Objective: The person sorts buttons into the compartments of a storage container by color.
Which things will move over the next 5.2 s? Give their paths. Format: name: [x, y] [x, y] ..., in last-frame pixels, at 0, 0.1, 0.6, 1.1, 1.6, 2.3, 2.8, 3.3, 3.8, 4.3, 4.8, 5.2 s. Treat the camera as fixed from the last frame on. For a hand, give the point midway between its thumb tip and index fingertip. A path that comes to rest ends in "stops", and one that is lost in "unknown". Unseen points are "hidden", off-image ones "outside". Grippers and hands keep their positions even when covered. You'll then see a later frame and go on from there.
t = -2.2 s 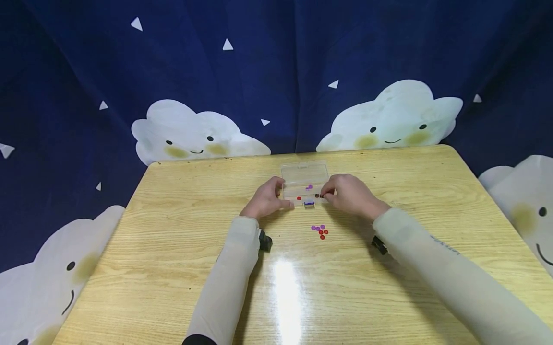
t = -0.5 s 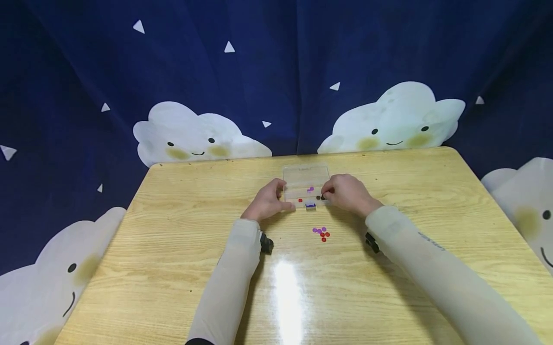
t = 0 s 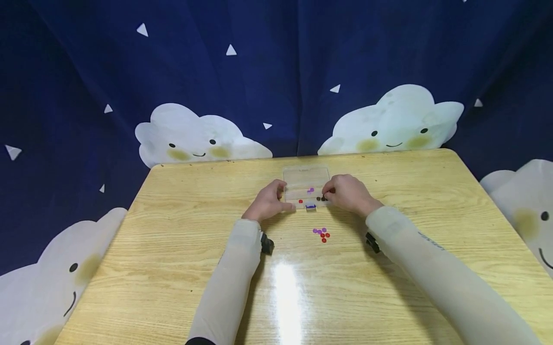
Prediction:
right hand: [326, 194] [326, 194] [325, 194] [325, 195] [322, 201] [319, 210] [320, 215] [318, 227] [316, 232] stops

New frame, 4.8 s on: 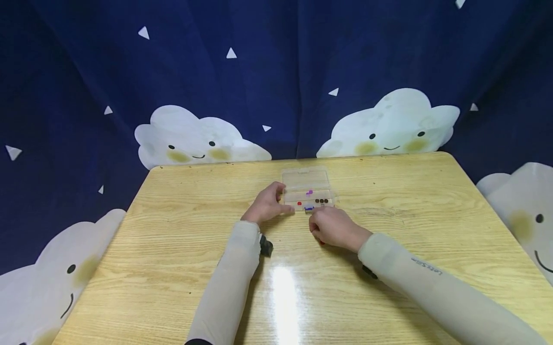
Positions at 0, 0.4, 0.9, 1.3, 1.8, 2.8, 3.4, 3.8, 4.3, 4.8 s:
right hand: [317, 233] [318, 235] [316, 234] [315, 231] [314, 227] [317, 199] [315, 189] stops

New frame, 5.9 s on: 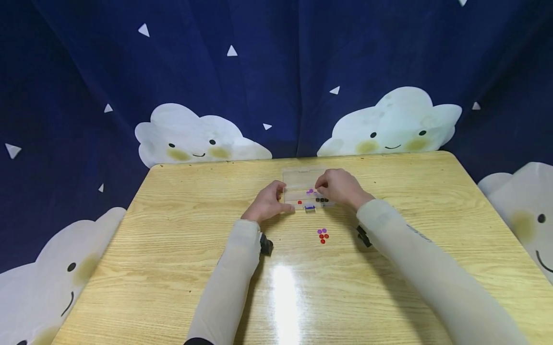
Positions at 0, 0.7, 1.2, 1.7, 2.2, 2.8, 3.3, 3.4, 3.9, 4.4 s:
right hand: [319, 189] [320, 206] [323, 222] [324, 230] [324, 230] [326, 231] [326, 232] [326, 232] [326, 231] [326, 220]

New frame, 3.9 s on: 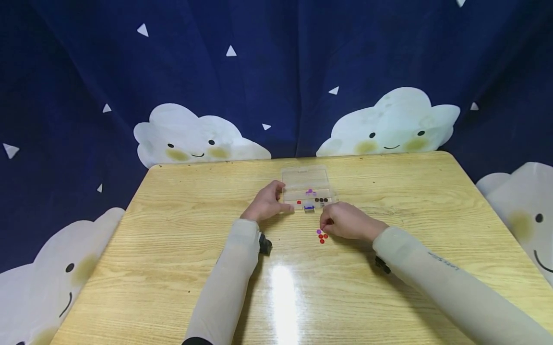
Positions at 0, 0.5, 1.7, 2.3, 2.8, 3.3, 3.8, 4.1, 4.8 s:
purple button: [323, 229] [323, 221] [314, 189] stops
right hand: [325, 231] [325, 220] [317, 189] [309, 189] [312, 189] [312, 188] [313, 189] [314, 188] [316, 203]

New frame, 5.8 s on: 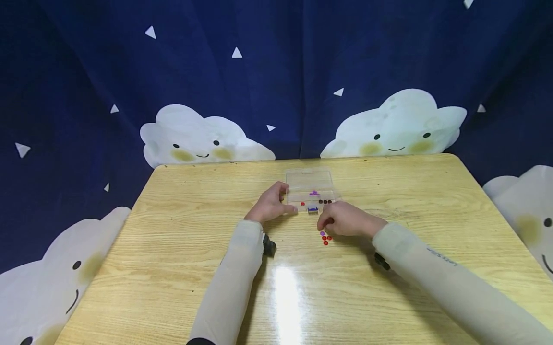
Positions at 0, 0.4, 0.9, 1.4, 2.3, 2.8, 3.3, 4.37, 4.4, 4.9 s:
purple button: [322, 233] [322, 233] [323, 233] [322, 233] [323, 232] [323, 230] [324, 225] [322, 194] [322, 194] [320, 188]
right hand: [324, 228] [322, 233] [323, 232] [324, 232] [325, 233] [326, 230] [327, 224] [325, 195] [325, 194] [323, 187]

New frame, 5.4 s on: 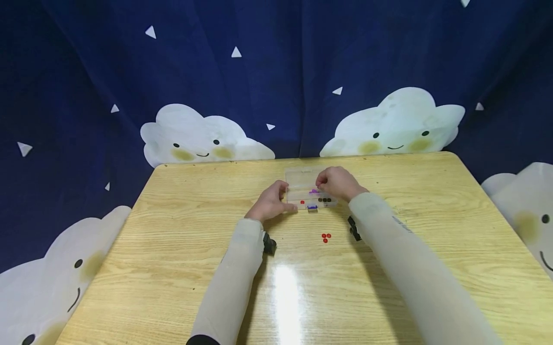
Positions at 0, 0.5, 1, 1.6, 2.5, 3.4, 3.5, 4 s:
right hand: [321, 187] [320, 188] [319, 187] [319, 187] [327, 196] [330, 222] [331, 226] [330, 236]

